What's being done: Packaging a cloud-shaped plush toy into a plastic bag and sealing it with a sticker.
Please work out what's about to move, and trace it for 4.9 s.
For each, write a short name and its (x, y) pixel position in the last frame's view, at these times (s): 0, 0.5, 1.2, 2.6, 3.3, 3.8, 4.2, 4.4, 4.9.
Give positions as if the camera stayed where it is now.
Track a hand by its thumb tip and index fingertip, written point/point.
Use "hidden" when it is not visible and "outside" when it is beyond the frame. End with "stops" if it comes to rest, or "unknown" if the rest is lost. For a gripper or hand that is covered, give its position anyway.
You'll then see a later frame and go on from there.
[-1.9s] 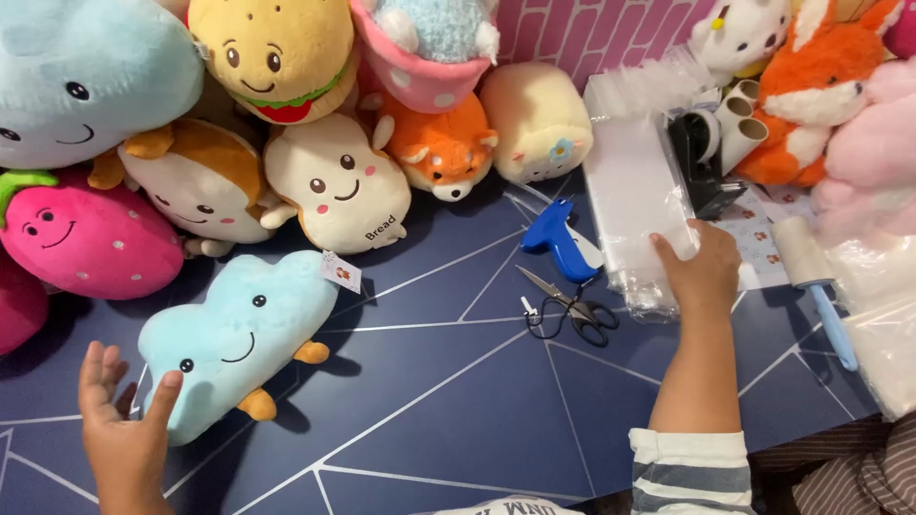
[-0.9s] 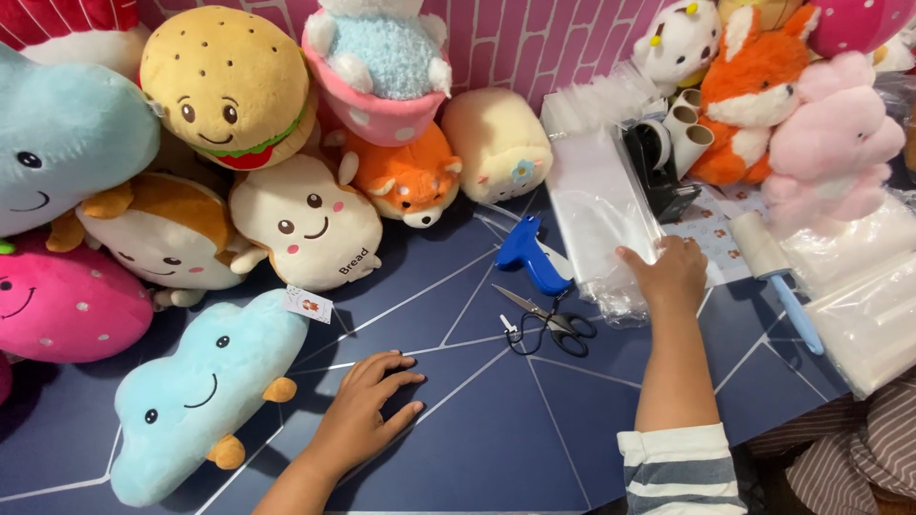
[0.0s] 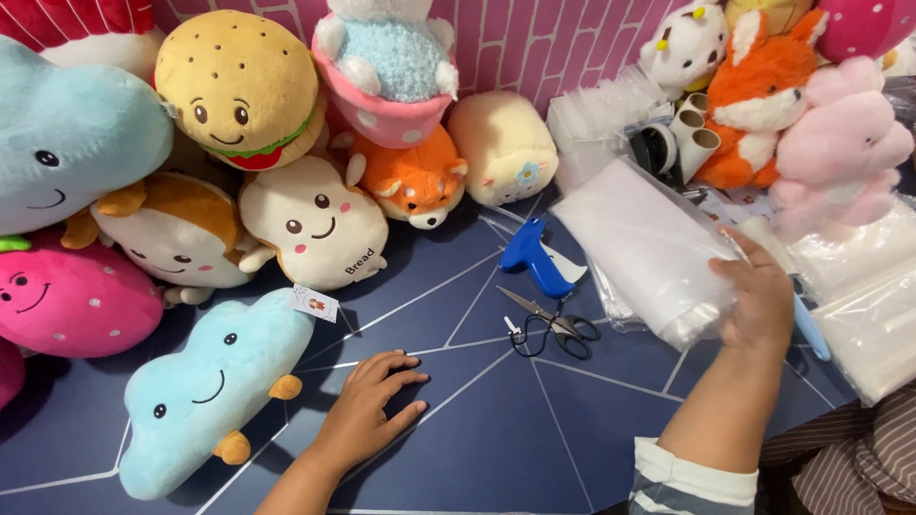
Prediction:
pack of clear plastic bags: (644, 249) (492, 378) (420, 435) (424, 396) (621, 252) (637, 235) stops
single clear plastic bag: hidden hidden hidden (809, 173) outside outside (424, 286) (386, 362) (398, 399)
left hand: (424, 405)/(427, 380) (297, 375)/(339, 318) (398, 421)/(382, 395) (377, 392)/(370, 390) (589, 243)/(586, 243) (638, 247)/(598, 209) (456, 334)/(448, 271) (392, 376)/(402, 347) (381, 391)/(371, 357)
right hand: (708, 260)/(724, 229) (568, 355)/(541, 323) (552, 255)/(553, 242) (831, 274)/(880, 275) (901, 332)/outside (848, 314)/(887, 321) (510, 403)/(515, 357) (480, 355)/(464, 326) (447, 406)/(399, 361)

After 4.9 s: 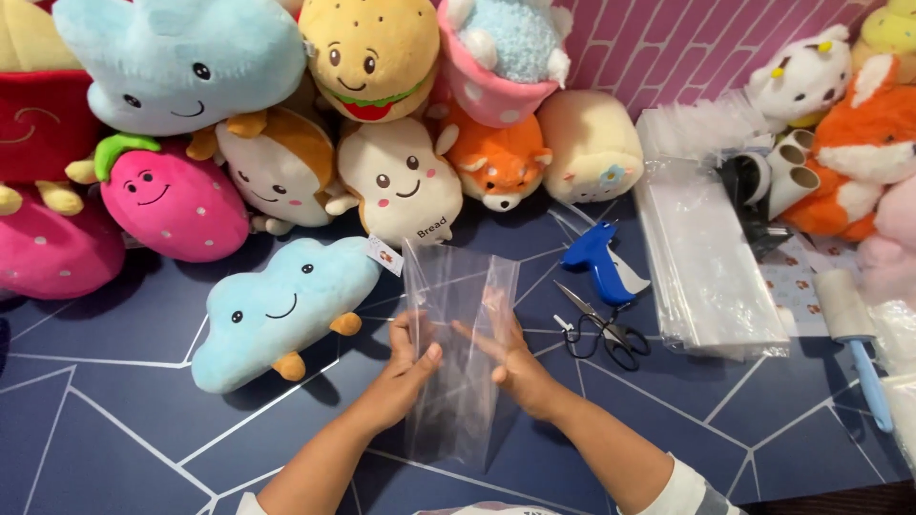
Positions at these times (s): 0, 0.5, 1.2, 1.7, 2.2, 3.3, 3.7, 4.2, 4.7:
small light blue cloud plush with tag: (283, 308) (283, 308) (283, 308) (283, 308) (289, 305) (458, 354) (453, 373) (529, 334) (564, 327)
single clear plastic bag: (455, 355) (484, 322) (440, 375) (412, 399) (413, 394) (413, 394) (415, 389) (339, 359) (302, 348)
left hand: (435, 347)/(426, 316) (451, 353)/(445, 307) (337, 394)/(343, 344) (234, 375)/(261, 409) (266, 339)/(209, 301) (412, 375)/(387, 327) (382, 317)/(395, 319) (343, 353)/(366, 316) (451, 392)/(407, 369)
right hand: (500, 373)/(453, 325) (488, 341)/(476, 324) (535, 333)/(529, 282) (489, 361)/(494, 293) (504, 320)/(493, 303) (517, 332)/(512, 290) (505, 382)/(496, 303) (597, 347)/(580, 270) (630, 331)/(617, 262)

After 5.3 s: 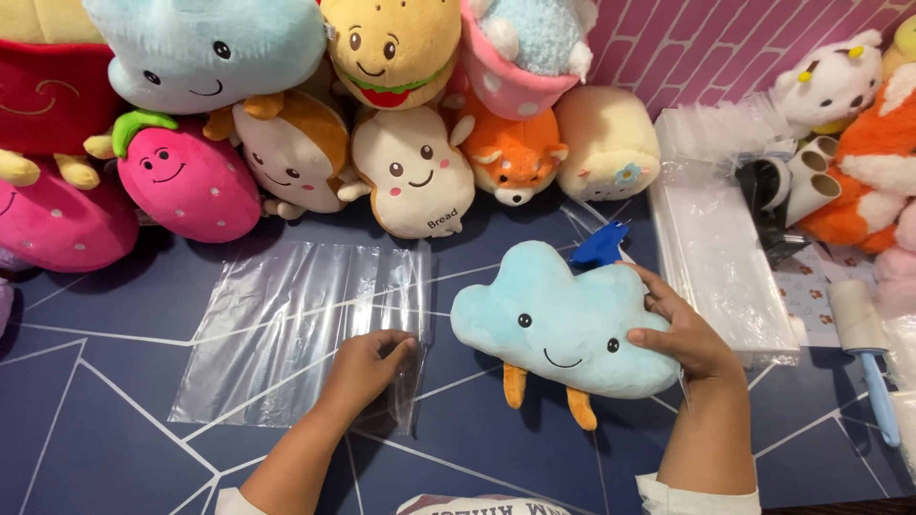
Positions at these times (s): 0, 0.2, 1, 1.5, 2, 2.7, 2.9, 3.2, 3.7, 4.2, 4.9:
small light blue cloud plush with tag: (564, 326) (563, 327) (547, 327) (532, 345) (529, 345) (503, 335) (489, 340) (478, 323) (454, 329) (452, 362) (422, 337)
single clear plastic bag: (308, 335) (317, 327) (320, 329) (324, 325) (337, 323) (349, 338) (355, 337) (375, 327) (374, 336) (367, 374) (405, 346)
left hand: (409, 343)/(412, 343) (422, 359)/(406, 351) (429, 349)/(431, 343) (440, 365)/(430, 315) (441, 366)/(458, 300) (456, 389)/(467, 301) (460, 377)/(477, 299) (473, 391)/(502, 313) (484, 400)/(504, 317) (456, 330)/(437, 258) (516, 299)/(514, 293)
right hand: (628, 338)/(625, 264) (627, 337)/(622, 265) (617, 344)/(612, 260) (589, 357)/(589, 271) (563, 339)/(559, 279) (550, 322)/(555, 281) (534, 336)/(533, 279) (535, 313)/(539, 281) (504, 331)/(515, 284) (501, 360)/(503, 295) (490, 346)/(514, 290)

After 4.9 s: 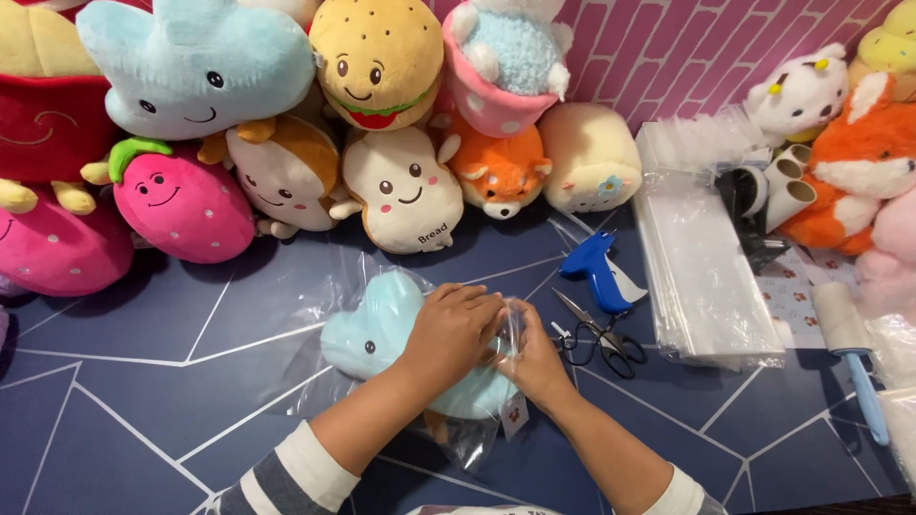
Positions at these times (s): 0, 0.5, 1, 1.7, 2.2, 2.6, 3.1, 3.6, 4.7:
small light blue cloud plush with tag: (415, 352) (400, 340) (422, 301) (412, 315) (409, 365) (408, 376) (418, 360) (394, 367) (373, 365)
single clear plastic bag: (398, 360) (388, 348) (409, 309) (421, 324) (431, 378) (420, 388) (412, 368) stops
left hand: (505, 311)/(504, 305) (510, 349)/(514, 339) (454, 449)/(428, 409) (448, 436)/(451, 403) (432, 408)/(408, 322) (340, 306)/(313, 297) (309, 303)/(321, 324) (325, 321)/(317, 306) (312, 313)/(311, 308)
right hand: (482, 358)/(504, 302) (476, 340)/(503, 286) (483, 345)/(509, 291) (479, 339)/(487, 284) (486, 340)/(470, 309) (464, 376)/(463, 326) (464, 374)/(473, 327) (455, 377)/(453, 334) (443, 363)/(451, 343)

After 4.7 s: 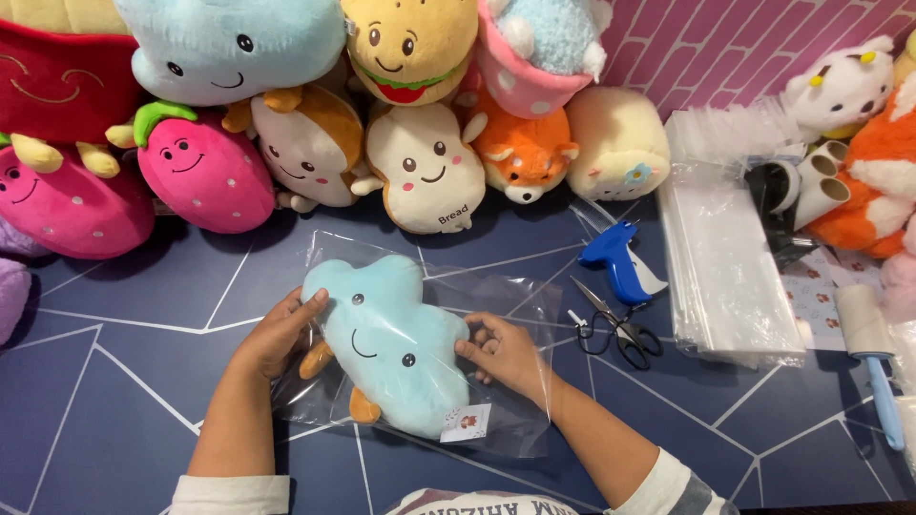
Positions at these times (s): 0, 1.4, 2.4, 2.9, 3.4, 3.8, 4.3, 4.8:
small light blue cloud plush with tag: (386, 343) (387, 341) (386, 331) (405, 336) (420, 345) (415, 349) (415, 354) (424, 375)
single clear plastic bag: (418, 348) (415, 342) (408, 334) (421, 337) (441, 351) (442, 353) (443, 358) (450, 376)
left hand: (328, 289)/(326, 283) (322, 306)/(323, 297) (309, 320)/(313, 311) (330, 326)/(329, 294) (342, 312)/(348, 292) (341, 314)/(346, 292) (342, 316)/(347, 294) (349, 304)/(362, 297)
right hand: (456, 345)/(464, 326) (542, 294)/(545, 271) (543, 315)/(553, 276) (525, 321)/(515, 306) (497, 389)/(502, 294) (490, 359)/(489, 308) (491, 363)/(495, 294) (481, 359)/(471, 323)

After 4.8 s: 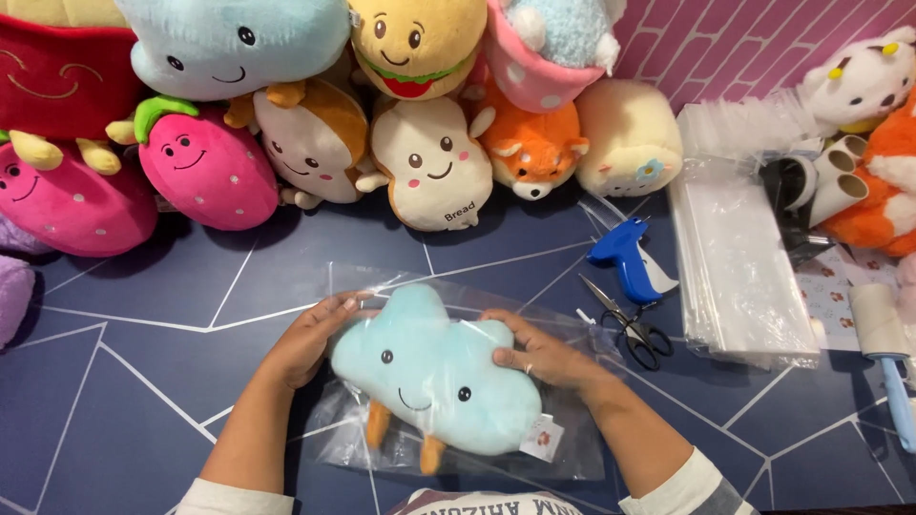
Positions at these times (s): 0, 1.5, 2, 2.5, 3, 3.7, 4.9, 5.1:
small light blue cloud plush with tag: (432, 375) (413, 362) (411, 370) (438, 344) (436, 340) (456, 352) (457, 342) (455, 342)
single clear plastic bag: (458, 376) (430, 376) (432, 364) (445, 334) (435, 333) (458, 342) (461, 332) (459, 331)
left hand: (355, 303)/(369, 295) (499, 262)/(466, 247) (486, 249)/(462, 246) (428, 192)/(410, 195) (370, 200)/(360, 202) (420, 211)/(419, 214) (405, 204)/(413, 210) (396, 201)/(408, 203)
right hand: (489, 359)/(479, 322) (574, 375)/(570, 338) (573, 373)/(563, 380) (579, 238)/(587, 232) (555, 223)/(572, 199) (569, 250)/(575, 227) (555, 221)/(553, 208) (556, 221)/(561, 204)

